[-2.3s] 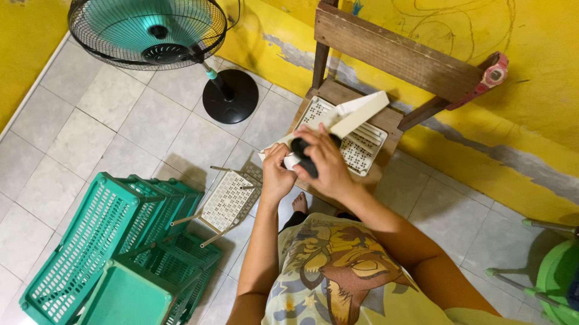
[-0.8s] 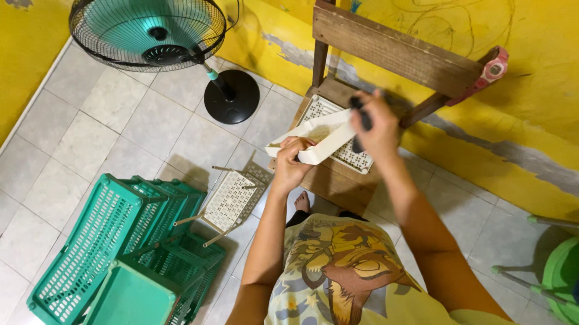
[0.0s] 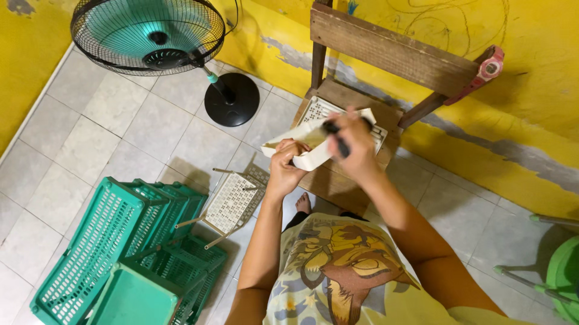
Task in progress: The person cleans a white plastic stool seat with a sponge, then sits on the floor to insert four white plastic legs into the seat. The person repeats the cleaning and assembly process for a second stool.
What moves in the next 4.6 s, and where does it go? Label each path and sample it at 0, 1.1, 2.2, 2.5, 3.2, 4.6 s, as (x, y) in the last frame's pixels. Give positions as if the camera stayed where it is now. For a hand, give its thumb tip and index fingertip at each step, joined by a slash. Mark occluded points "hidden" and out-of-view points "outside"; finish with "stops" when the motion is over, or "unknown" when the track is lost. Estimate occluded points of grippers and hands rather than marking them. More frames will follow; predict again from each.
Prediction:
white perforated plastic stool seat: (315, 140) (312, 139) (344, 125) (320, 142) (324, 143) (315, 131)
black and yellow sponge: (342, 135) (360, 135) (309, 148) (365, 113) (384, 119) (343, 112)
left hand: (315, 163)/(303, 161) (298, 163)/(268, 125) (309, 160)/(293, 161) (302, 166)/(283, 168) (291, 165)/(272, 145) (317, 155)/(310, 139)
right hand: (331, 135)/(338, 135) (360, 112)/(363, 117) (301, 150)/(306, 146) (361, 103)/(368, 100) (380, 96)/(387, 100) (332, 96)/(346, 93)

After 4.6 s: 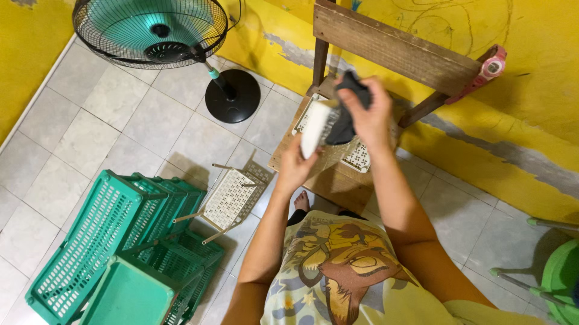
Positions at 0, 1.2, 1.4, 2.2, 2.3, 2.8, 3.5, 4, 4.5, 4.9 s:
white perforated plastic stool seat: (318, 126) (343, 119) (328, 122) (316, 131) (312, 128) (311, 121) (308, 119) (295, 118) (302, 158) (306, 172)
black and yellow sponge: (347, 107) (278, 139) (324, 89) (374, 82) (366, 92) (346, 116) (329, 110) (332, 136) (352, 173) (353, 186)
left hand: (319, 150)/(313, 134) (269, 147)/(283, 141) (281, 146)/(287, 146) (266, 150)/(272, 146) (264, 148)/(268, 144) (260, 145)/(267, 142) (261, 145)/(268, 142) (304, 161)/(296, 142) (327, 180)/(320, 172) (287, 181)/(275, 184)
right hand: (337, 91)/(351, 88) (295, 146)/(289, 139) (338, 95)/(332, 85) (377, 94)/(380, 76) (370, 110)/(373, 95) (359, 121)/(354, 119) (339, 120)/(335, 111) (336, 126)/(333, 121) (343, 164)/(345, 167) (347, 175)/(346, 178)

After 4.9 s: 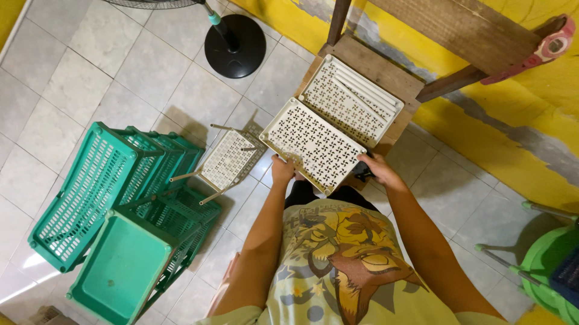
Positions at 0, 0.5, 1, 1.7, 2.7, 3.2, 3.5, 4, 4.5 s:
black and yellow sponge: (363, 166) (375, 161) (378, 156) (395, 152) (387, 105) (326, 143) (315, 154) (322, 172) (338, 163)
white plastic stool leg: (358, 97) (358, 97) (358, 97) (370, 88) (371, 138) (327, 166) (332, 181) (329, 171) (307, 151)
left hand: (294, 156)/(280, 158) (302, 156)/(290, 155) (308, 158)/(295, 156) (367, 105)/(374, 91) (375, 143)/(369, 135) (333, 169)/(328, 164) (295, 157)/(293, 147) (287, 146)/(290, 139) (314, 157)/(318, 152)
right hand: (358, 154)/(356, 157) (365, 153)/(369, 158) (374, 154)/(381, 147) (393, 145)/(397, 143) (391, 94)/(393, 88) (335, 137)/(334, 124) (315, 148)/(310, 147) (320, 167)/(314, 170) (329, 158)/(335, 168)

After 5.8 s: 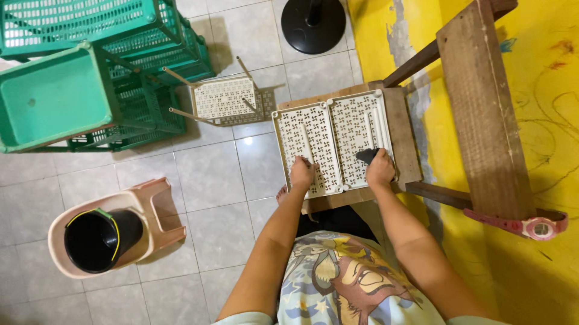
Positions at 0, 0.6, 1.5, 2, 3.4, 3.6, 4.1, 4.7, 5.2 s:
black and yellow sponge: (367, 156) (340, 165) (311, 169) (316, 169) (354, 173) (367, 161) (360, 159) (331, 168) (312, 161)
white plastic stool leg: (370, 140) (311, 137) (317, 157) (318, 196) (294, 152) (301, 155) (303, 152) hidden hidden
white plastic stool leg: (377, 134) (377, 134) (377, 134) (377, 134) (377, 134) (377, 134) (369, 137) (319, 138) (308, 147)
left hand: (316, 165)/(303, 162) (315, 169)/(311, 158) (307, 201)/(300, 195) (282, 162)/(291, 149) (294, 139)/(289, 140) (300, 143)/(294, 144) (306, 149)/(297, 148) (321, 153)/(327, 150) (305, 181)/(300, 175)
right hand: (371, 161)/(380, 150) (341, 162)/(337, 158) (312, 160)/(306, 157) (336, 153)/(309, 161) (347, 165)/(361, 161) (362, 161)/(376, 157) (358, 164)/(372, 155) (328, 166)/(337, 152) (321, 162)/(315, 157)

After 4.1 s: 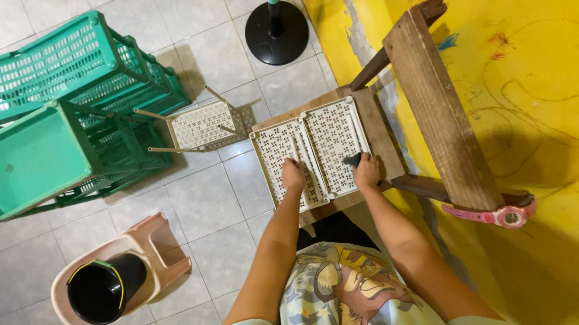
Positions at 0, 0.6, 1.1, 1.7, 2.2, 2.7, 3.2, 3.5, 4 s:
black and yellow sponge: (354, 161) (328, 176) (310, 175) (310, 173) (295, 208) (304, 201) (299, 203) (324, 192) (357, 154)
white plastic stool leg: (358, 138) (311, 151) (303, 169) (311, 185) (300, 226) (300, 195) (278, 179) (281, 168) (289, 167)
left hand: (300, 161)/(292, 162) (316, 163)/(321, 159) (308, 197)/(302, 192) (314, 208)/(305, 207) (281, 185)/(295, 175) (282, 180)/(294, 170) (272, 165)/(269, 161) (264, 153)/(263, 152) (287, 153)/(281, 154)
right hand: (353, 166)/(364, 155) (325, 174)/(331, 160) (319, 175)/(312, 171) (313, 163)/(304, 163) (302, 190)/(290, 203) (298, 190)/(297, 198) (290, 201)/(291, 200) (317, 196)/(323, 187) (354, 158)/(364, 150)

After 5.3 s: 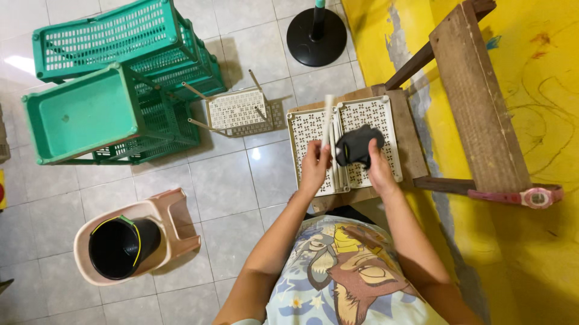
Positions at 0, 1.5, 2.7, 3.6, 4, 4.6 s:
white perforated plastic stool seat: (314, 147) (314, 147) (314, 147) (314, 147) (314, 147) (293, 148)
black and yellow sponge: (358, 146) (335, 165) (320, 176) (360, 159) (362, 161) (373, 163)
white plastic stool leg: (326, 134) (338, 182) (307, 145) (314, 162) (316, 156) hidden
left hand: (329, 147)/(327, 148) (329, 133)/(344, 137) (307, 135)/(313, 138) (317, 158)/(311, 153) (292, 157)/(275, 149) (278, 173)/(273, 169)
right hand: (371, 142)/(359, 141) (346, 146)/(331, 164) (316, 165)/(316, 177) (355, 172)/(362, 163) (348, 171)/(351, 164) (337, 164)/(343, 163)

